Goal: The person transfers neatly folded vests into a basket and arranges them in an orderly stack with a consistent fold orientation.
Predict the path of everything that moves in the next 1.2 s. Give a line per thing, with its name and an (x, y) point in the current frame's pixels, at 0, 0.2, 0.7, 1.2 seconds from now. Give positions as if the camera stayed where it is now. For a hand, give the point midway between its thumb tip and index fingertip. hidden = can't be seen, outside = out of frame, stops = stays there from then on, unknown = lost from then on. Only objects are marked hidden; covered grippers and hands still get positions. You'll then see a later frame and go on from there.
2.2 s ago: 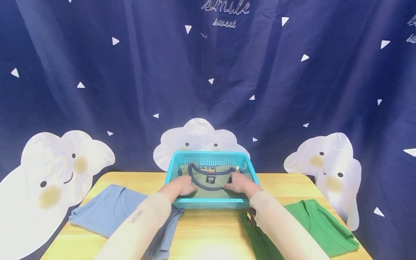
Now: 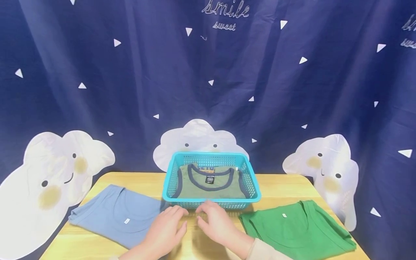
left hand: (185, 220) (182, 224) (166, 224) (147, 222)
right hand: (195, 217) (192, 223) (182, 230) (175, 234)

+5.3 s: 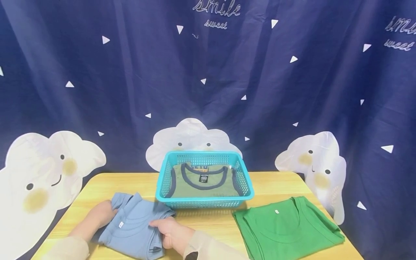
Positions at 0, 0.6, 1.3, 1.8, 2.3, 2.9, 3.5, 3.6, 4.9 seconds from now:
folded light blue vest: (135, 227) (135, 227) (133, 229) (134, 228) (131, 229) (128, 226) (120, 221) (119, 219) (147, 185)
right hand: (149, 227) (151, 228) (153, 230) (159, 232) (154, 228) (149, 225) (145, 219) (145, 216) (175, 180)

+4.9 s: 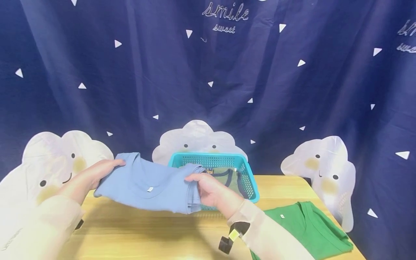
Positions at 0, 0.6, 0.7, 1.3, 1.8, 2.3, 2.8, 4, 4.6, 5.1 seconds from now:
folded light blue vest: (153, 185) (172, 178) (177, 177) (198, 174) (206, 175) (209, 180) stops
left hand: (122, 167) (141, 162) (145, 162) (163, 163) (172, 168) (178, 172) (179, 171) (188, 172) (190, 181) (190, 183)
right hand: (181, 180) (203, 174) (208, 173) (226, 166) (236, 166) (240, 167) (241, 166) (227, 169) (224, 178) (224, 180)

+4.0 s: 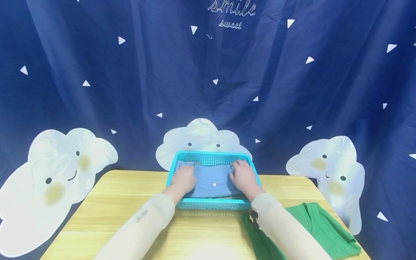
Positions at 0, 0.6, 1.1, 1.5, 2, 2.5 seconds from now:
left hand: (192, 171) (194, 180) (194, 181) (193, 184) (197, 180) (218, 191)
right hand: (231, 168) (228, 178) (228, 179) (229, 178) (231, 171) (240, 171)

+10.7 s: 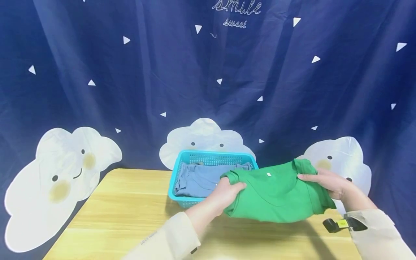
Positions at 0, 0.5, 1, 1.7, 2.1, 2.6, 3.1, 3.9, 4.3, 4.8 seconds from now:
folded bright green vest: (276, 192) (252, 182) (233, 175) (222, 170) (219, 174) (219, 179) (218, 180) stops
left hand: (238, 183) (214, 167) (197, 165) (188, 161) (185, 164) (186, 168) (182, 173) (195, 175) (195, 181) (195, 183)
right hand: (298, 179) (276, 170) (258, 163) (246, 157) (245, 160) (248, 162) (252, 168) (240, 171) (236, 178) (236, 181)

